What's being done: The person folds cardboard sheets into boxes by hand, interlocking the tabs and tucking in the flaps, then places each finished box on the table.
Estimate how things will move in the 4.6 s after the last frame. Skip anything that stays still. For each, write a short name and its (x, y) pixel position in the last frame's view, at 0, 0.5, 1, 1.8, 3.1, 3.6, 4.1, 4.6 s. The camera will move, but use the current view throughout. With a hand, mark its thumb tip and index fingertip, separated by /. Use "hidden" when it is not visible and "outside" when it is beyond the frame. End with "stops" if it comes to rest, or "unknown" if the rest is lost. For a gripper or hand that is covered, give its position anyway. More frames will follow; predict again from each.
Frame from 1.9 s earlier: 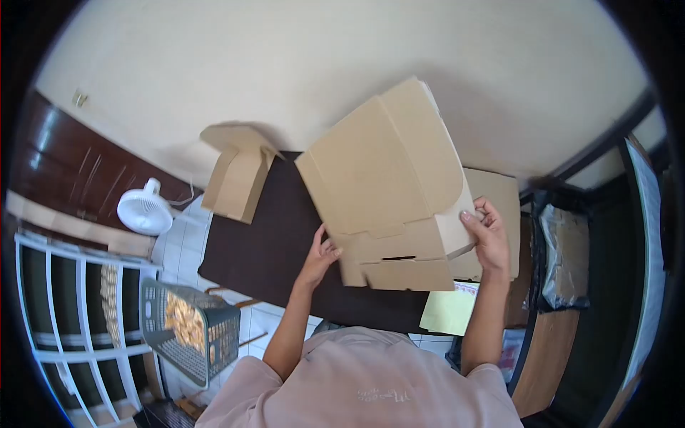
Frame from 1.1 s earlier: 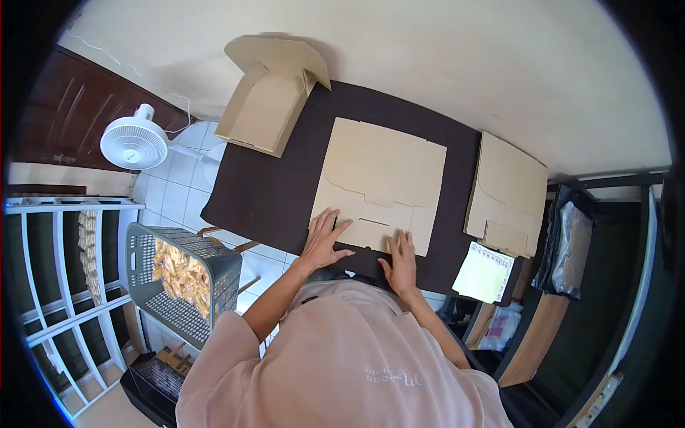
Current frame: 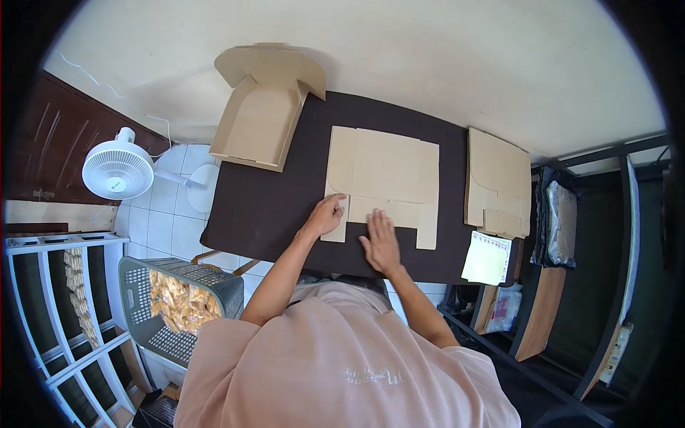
brown cardboard box blank: (383, 182) (384, 184) (384, 189) (411, 173) (401, 168) (403, 172) (396, 177) (398, 176)
left hand: (339, 210)/(344, 196) (344, 202)/(346, 193) (378, 236)/(366, 236) (459, 183)/(463, 159) (385, 249)/(379, 233) (427, 263)/(420, 253) (393, 274)/(380, 275) (431, 272)/(412, 251)
right hand: (361, 238)/(372, 214) (351, 233)/(362, 217) (434, 224)/(443, 224) (405, 266)/(404, 270) (413, 196)/(418, 172) (428, 223)/(425, 204) (420, 227)/(425, 202) (419, 227)/(426, 203)

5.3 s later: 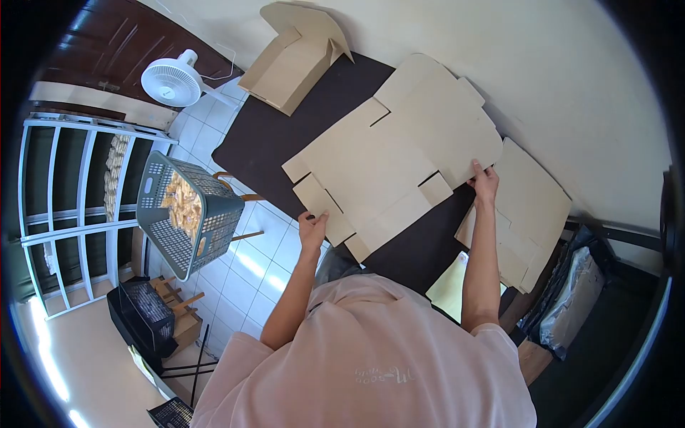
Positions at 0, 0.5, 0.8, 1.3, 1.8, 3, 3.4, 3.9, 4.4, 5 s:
brown cardboard box blank: (396, 153) (381, 164) (366, 175) (362, 171) (362, 170) (361, 170) (356, 175) (357, 174) (359, 180) (362, 174)
left hand: (327, 212)/(308, 211) (296, 205)/(295, 202) (256, 189)/(248, 184) (382, 238)/(382, 206) (382, 238)/(382, 207) (381, 237)/(382, 208) (379, 239)/(380, 209) (377, 236)/(378, 211) (268, 216)/(257, 218) (258, 138)/(257, 134)
right hand: (477, 159)/(475, 162) (465, 180)/(464, 186) (437, 206)/(433, 211) (393, 202)/(407, 183) (402, 194)/(423, 176) (412, 144)/(435, 126) (441, 169)/(458, 155) (449, 180)/(457, 165) (447, 204)/(449, 191) (420, 263)/(419, 250)

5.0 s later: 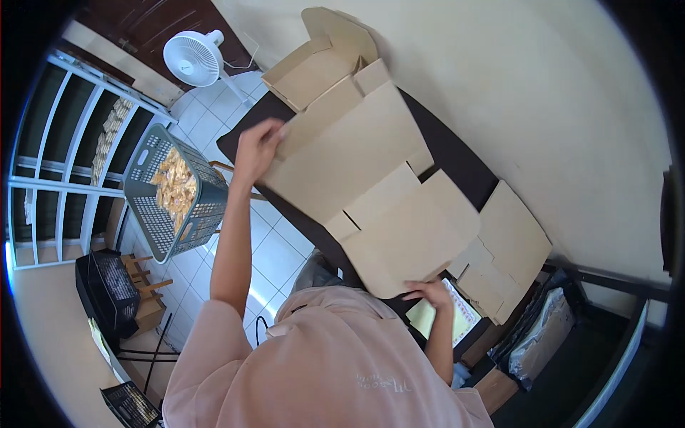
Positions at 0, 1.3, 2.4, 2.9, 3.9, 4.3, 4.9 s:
brown cardboard box blank: (372, 190) (370, 181) (371, 174) (373, 177) (367, 184) (361, 185) (358, 183)
left hand: (283, 134)/(282, 129) (367, 264)/(368, 224) (368, 265)/(370, 225) (369, 265)/(369, 225) (268, 161)/(269, 149) (366, 253)/(378, 233) (364, 252)/(377, 234)
right hand: (408, 282)/(408, 271) (370, 219)/(391, 202) (427, 177)/(426, 181) (391, 189)/(413, 175) (424, 222)/(420, 219) (376, 250)/(369, 257) (386, 239)/(407, 225)

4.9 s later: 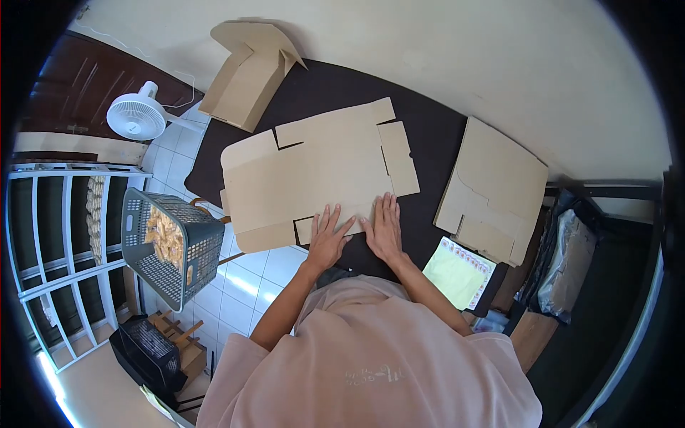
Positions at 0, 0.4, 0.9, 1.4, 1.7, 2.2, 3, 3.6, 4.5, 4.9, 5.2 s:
brown cardboard box blank: (318, 174) (319, 176) (317, 175) (313, 166) (307, 167) (287, 172) (267, 152) (304, 180) (325, 181) (327, 180) (315, 185)
left hand: (349, 238)/(355, 217) (345, 238)/(348, 214) (334, 238)/(348, 212) (334, 193)/(316, 173) (330, 191)/(316, 167) (239, 201)/(233, 202) (194, 182)/(195, 171) (283, 135)/(297, 132) (294, 194)/(301, 170) (297, 170)/(321, 159) (297, 130)/(314, 127)
right hand: (365, 219)/(382, 197) (397, 241)/(396, 241) (398, 236)/(400, 228) (360, 203)/(384, 186) (314, 234)/(325, 207) (376, 155)/(385, 157) (367, 131)/(374, 131) (398, 217)/(399, 215) (343, 152)/(369, 143) (393, 235)/(393, 239) (337, 219)/(345, 213)

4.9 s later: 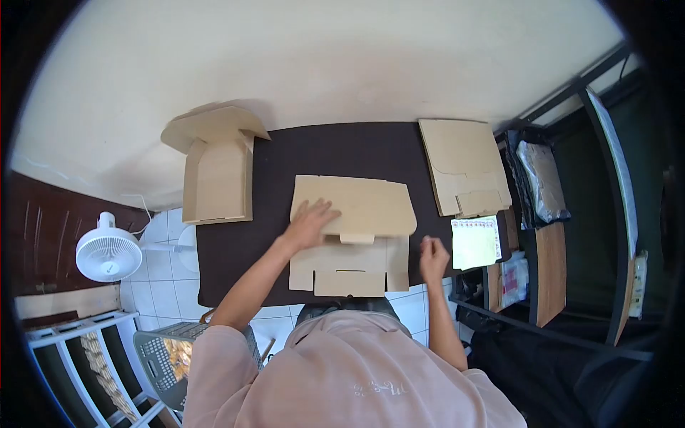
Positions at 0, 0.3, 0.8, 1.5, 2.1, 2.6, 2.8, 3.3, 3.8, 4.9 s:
brown cardboard box blank: (352, 227) (354, 234) (353, 251) (353, 250) (347, 254) (356, 255) (357, 238) (361, 203) (364, 205) (372, 199)
left hand: (321, 232)/(338, 212) (329, 191)/(342, 183) (323, 299)/(342, 281) (335, 306)/(345, 287) (324, 284)/(324, 268) (303, 222)/(296, 210) (277, 189)/(289, 184) (288, 287)/(300, 270) (337, 271)/(337, 264) (340, 279)/(345, 271)
right hand: (425, 239)/(424, 242) (375, 254)/(378, 245) (416, 206)/(411, 204) (312, 232)/(323, 211) (343, 222)/(342, 219) (408, 236)/(417, 226) (441, 197)/(428, 195) (416, 283)/(408, 270) (382, 276)/(388, 263) (421, 277)/(417, 269)

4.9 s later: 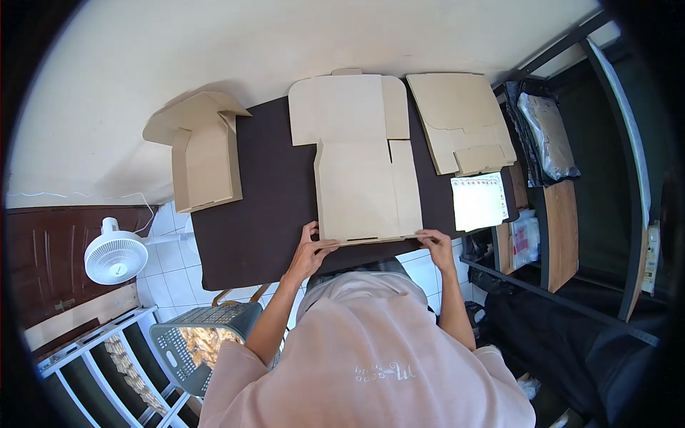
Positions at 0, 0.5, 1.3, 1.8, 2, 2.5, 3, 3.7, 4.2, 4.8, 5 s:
brown cardboard box blank: (359, 163) (360, 160) (361, 158) (367, 151) (350, 149) (306, 117) (283, 115) (287, 116) (274, 122) stops
brown cardboard box blank: (460, 123) (460, 123) (460, 123) (460, 123) (460, 123) (460, 123) (460, 123) (460, 123) (457, 120) (469, 112) (478, 99)
left hand: (333, 249)/(338, 241) (336, 236)/(319, 218) (372, 250)/(365, 240) (368, 211)/(357, 202) (319, 209)/(305, 195) (280, 193)/(275, 170) (320, 180)/(305, 171) (313, 178)/(292, 180) (307, 181)/(278, 176) (351, 187)/(335, 180) (388, 182)/(362, 170)
right hand: (421, 241)/(416, 234) (403, 237)/(403, 219) (394, 151)/(410, 149) (408, 139)/(408, 138) (398, 125)/(405, 117) (362, 91)/(360, 94) (328, 86)/(330, 75) (483, 111)/(488, 111) (495, 129)/(509, 127) (517, 115)/(514, 111) (533, 115)/(530, 114)

